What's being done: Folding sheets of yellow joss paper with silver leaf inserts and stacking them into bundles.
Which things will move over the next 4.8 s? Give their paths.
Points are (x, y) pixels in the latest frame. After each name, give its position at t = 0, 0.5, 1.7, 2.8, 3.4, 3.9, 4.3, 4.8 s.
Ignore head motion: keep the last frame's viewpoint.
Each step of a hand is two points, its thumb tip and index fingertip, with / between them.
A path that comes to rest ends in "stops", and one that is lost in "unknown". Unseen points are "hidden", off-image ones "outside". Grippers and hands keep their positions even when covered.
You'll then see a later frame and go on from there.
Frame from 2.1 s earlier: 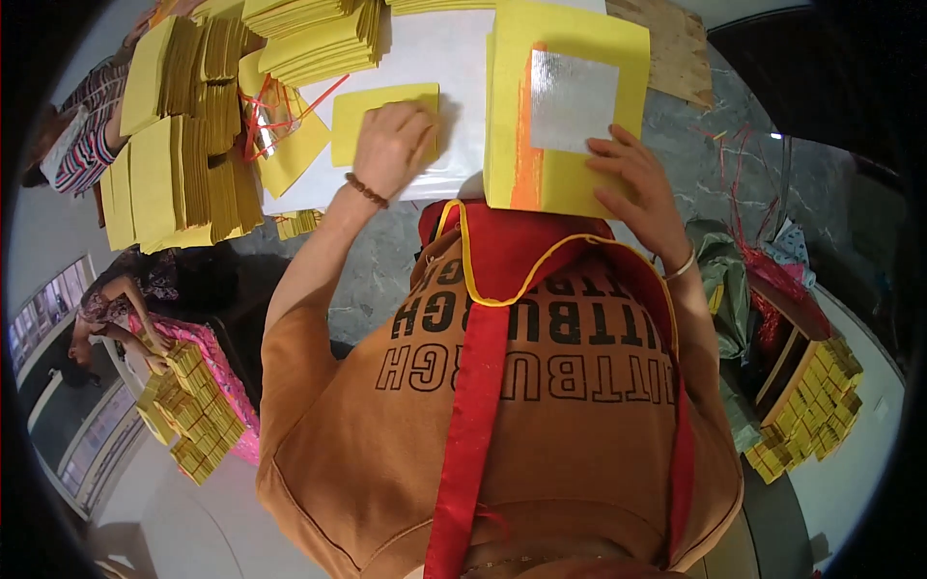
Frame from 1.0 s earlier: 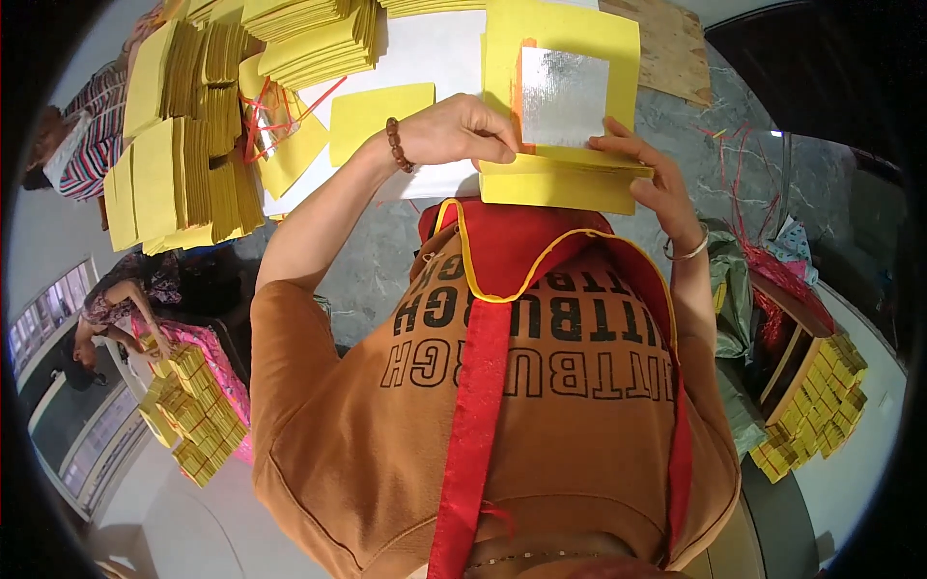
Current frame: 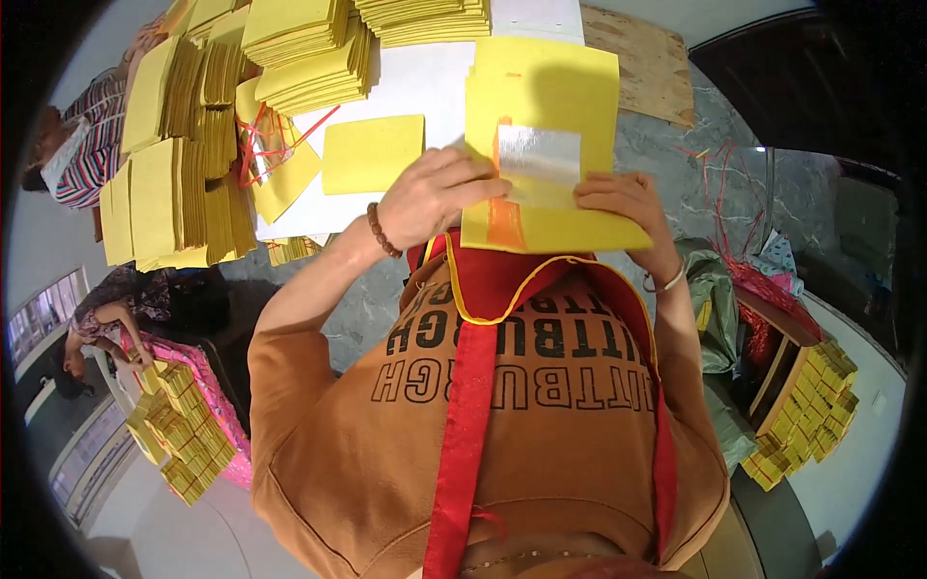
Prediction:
yellow joss paper sheets with silver leaf: (542, 162) (542, 134) (545, 131) (368, 146) (372, 155) stops
left hand: (468, 188)/(502, 184) (485, 147)/(487, 137) (518, 207)/(535, 162) (350, 166)/(369, 136) (381, 182)/(379, 154) (498, 216)/(504, 202) (493, 191)/(495, 188) (489, 188)/(490, 190)
right hand: (593, 223)/(584, 198) (586, 159)/(596, 131) (520, 232)/(542, 163) (571, 236)/(575, 179) (567, 243)/(566, 187) (573, 236)/(571, 183) (587, 225)/(584, 173) (589, 234)/(585, 166)

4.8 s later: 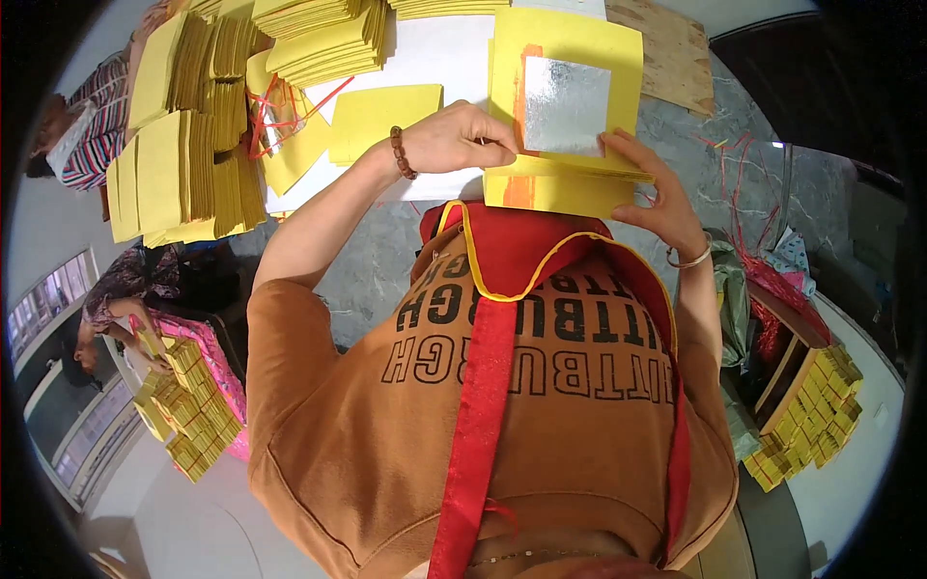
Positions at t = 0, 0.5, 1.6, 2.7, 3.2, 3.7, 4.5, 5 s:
yellow joss paper sheets with silver leaf: (565, 107) (566, 112) (557, 112) (559, 113) (394, 99) (392, 123) (380, 120) (380, 120)
left hand: (508, 160)/(508, 163) (504, 145)/(519, 123) (496, 131)/(480, 109) (546, 163)/(567, 126) (376, 129)/(394, 93) (377, 169)/(394, 127) (514, 181)/(522, 167) (527, 199)/(535, 178)
right hand: (609, 212)/(607, 142) (631, 160)/(619, 144) (597, 137)/(611, 99) (594, 199)/(612, 152) (596, 203)/(604, 154) (586, 222)/(587, 174) (589, 218)/(590, 169) (616, 196)/(606, 168)

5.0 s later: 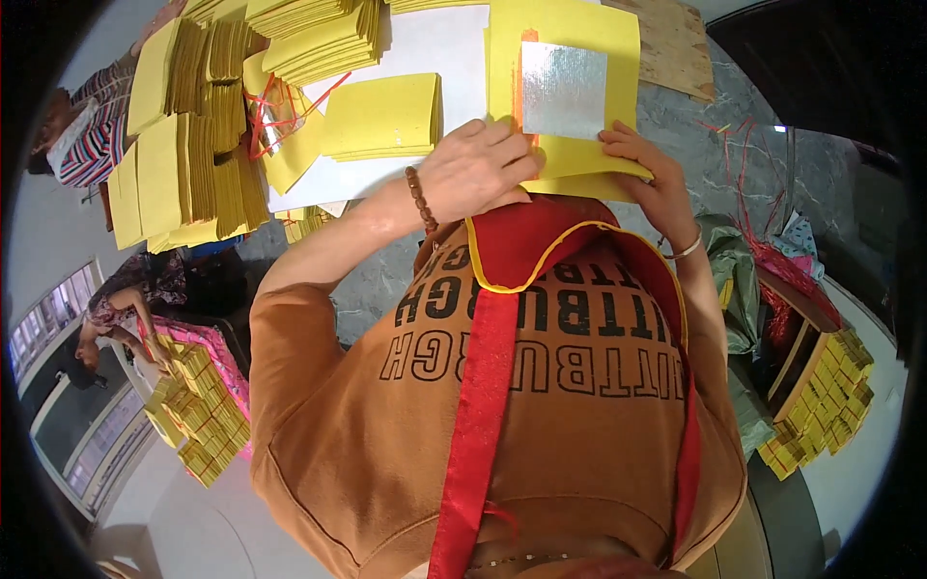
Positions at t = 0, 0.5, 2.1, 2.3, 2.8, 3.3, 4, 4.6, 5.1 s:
yellow joss paper sheets with silver leaf: (563, 94) (561, 94) (562, 97) (556, 97) (558, 94) (557, 96) (555, 92) (390, 113) (389, 115)
left hand: (529, 184)/(537, 161) (523, 148)/(525, 146) (495, 110)/(496, 108) (496, 100)/(490, 114) (499, 89)/(482, 60) (541, 179)/(560, 122) (544, 136)/(558, 105) (372, 151)/(386, 115) (398, 161)/(387, 119)
right hand: (620, 178)/(608, 149) (615, 175)/(609, 132) (614, 132)/(613, 120) (608, 118)/(626, 87) (604, 123)/(612, 93) (559, 167)/(569, 114) (622, 177)/(628, 127) (615, 159)/(611, 116) (589, 206)/(583, 152)

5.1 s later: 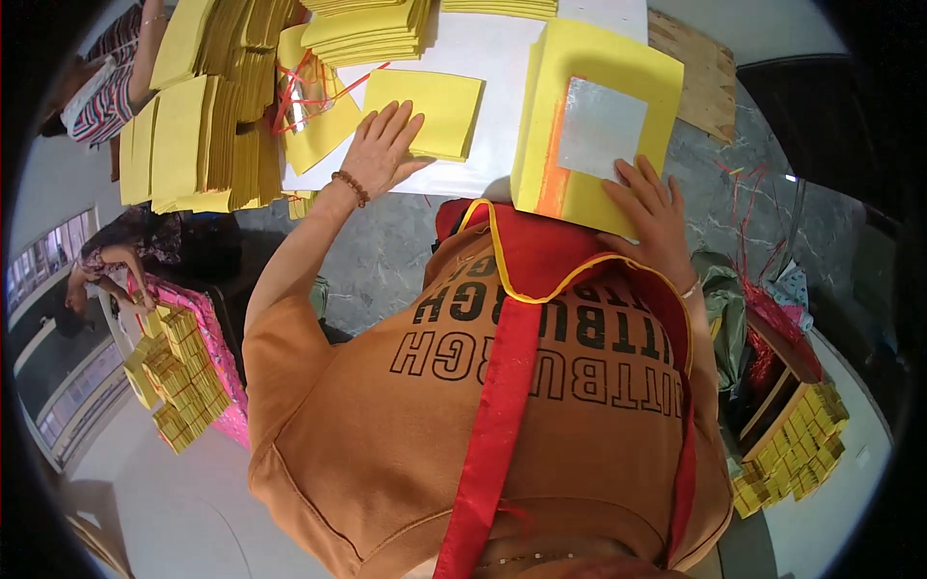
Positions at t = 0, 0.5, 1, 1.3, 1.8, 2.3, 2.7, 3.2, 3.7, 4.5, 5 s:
yellow joss paper sheets with silver leaf: (598, 127) (598, 125) (599, 127) (599, 126) (598, 126) (593, 167) (597, 141) (593, 142) (589, 143) (590, 142) (415, 98)
left hand: (423, 159)/(419, 115) (540, 209)/(556, 186) (540, 172)/(543, 169) (536, 166)/(540, 169) (541, 172)/(543, 171) (520, 189)/(538, 178) (533, 137)/(531, 128) (532, 136)/(545, 97) (560, 221)/(598, 169) (575, 181)/(599, 152) (387, 117)/(411, 88)
right hand: (603, 236)/(608, 184) (603, 230)/(608, 179) (645, 224)/(634, 168) (632, 226)/(633, 167) (635, 204)/(631, 170) (637, 231)/(633, 211) (640, 183)/(644, 154) (635, 179)/(643, 144) (625, 189)/(643, 156) (628, 225)/(638, 188) (676, 197)/(661, 167)

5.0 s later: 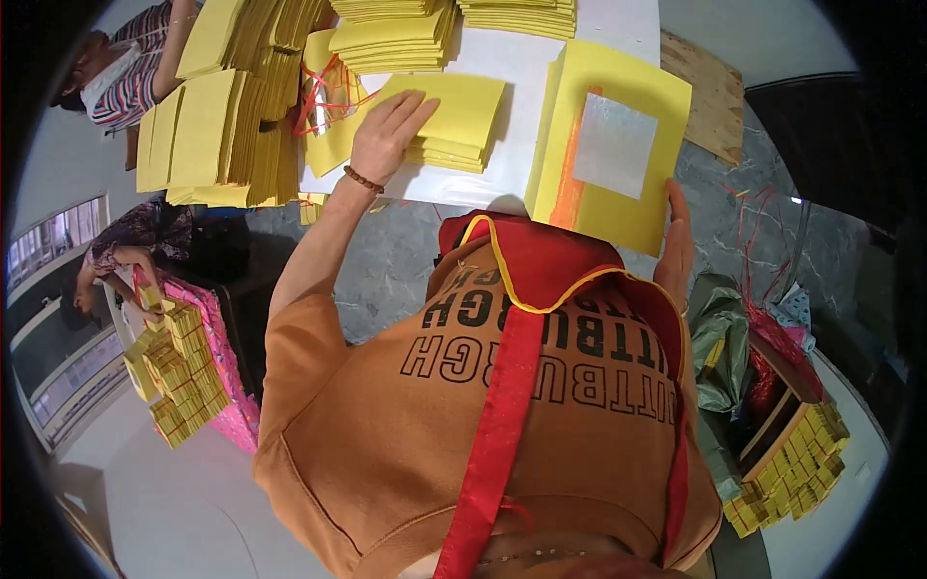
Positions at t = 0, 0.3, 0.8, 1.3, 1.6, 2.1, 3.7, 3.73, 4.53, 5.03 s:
yellow joss paper sheets with silver leaf: (611, 145) (611, 145) (611, 145) (611, 145) (615, 143) (615, 148) (617, 155) (614, 163) stops
left hand: (409, 126)/(435, 99) (428, 163)/(440, 129) (445, 156)/(460, 129) (463, 144)/(471, 120) (543, 223)/(560, 204) (545, 199)/(546, 194) (540, 175)/(566, 153) (536, 175)/(563, 155) (548, 157)/(543, 122) (586, 219)/(619, 171)
right hand: (684, 215)/(670, 186) (670, 208)/(659, 184) (658, 206)/(654, 183) (625, 223)/(633, 187) (621, 221)/(623, 186) (687, 191)/(642, 173) (657, 210)/(651, 194) (657, 218)/(651, 201) (643, 191)/(659, 157) (641, 193)/(653, 164)

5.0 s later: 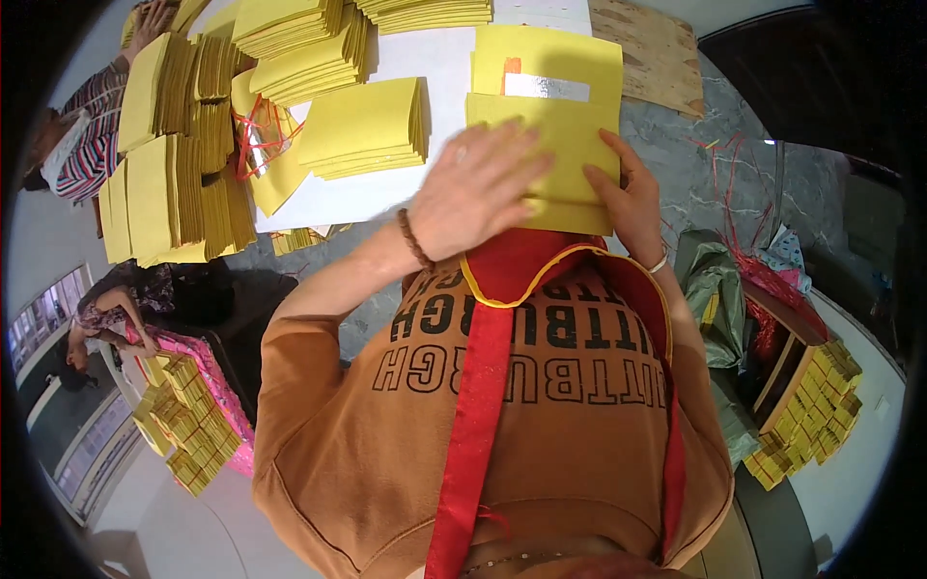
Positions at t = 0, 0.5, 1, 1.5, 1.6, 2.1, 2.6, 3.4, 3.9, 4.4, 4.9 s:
yellow joss paper sheets with silver leaf: (543, 148) (541, 151) (541, 149) (367, 100) (358, 115) (367, 119) (353, 118) stops
yellow joss paper sheets with silver leaf: hidden hidden hidden (545, 123) (545, 123) (545, 123) (545, 123) (546, 123) (547, 121) (542, 165) (543, 135)
left hand: (530, 211)/(553, 154) (528, 230)/(547, 174) (534, 202)/(557, 165) (340, 130)/(364, 96) (335, 137)/(353, 106) (376, 160)/(367, 127) (474, 210)/(478, 189) (483, 184)/(485, 184) (493, 196)/(504, 174) (474, 206)/(484, 190) (481, 133)/(466, 154)
right hand: (589, 170)/(598, 135) (557, 233)/(558, 193) (587, 227)/(585, 192) (623, 203)/(609, 167) (617, 202)/(605, 166) (592, 206)/(588, 175) (568, 230)/(575, 179) (612, 206)/(598, 167) (600, 185)/(594, 167) (585, 235)/(585, 207) (594, 158)/(614, 123)

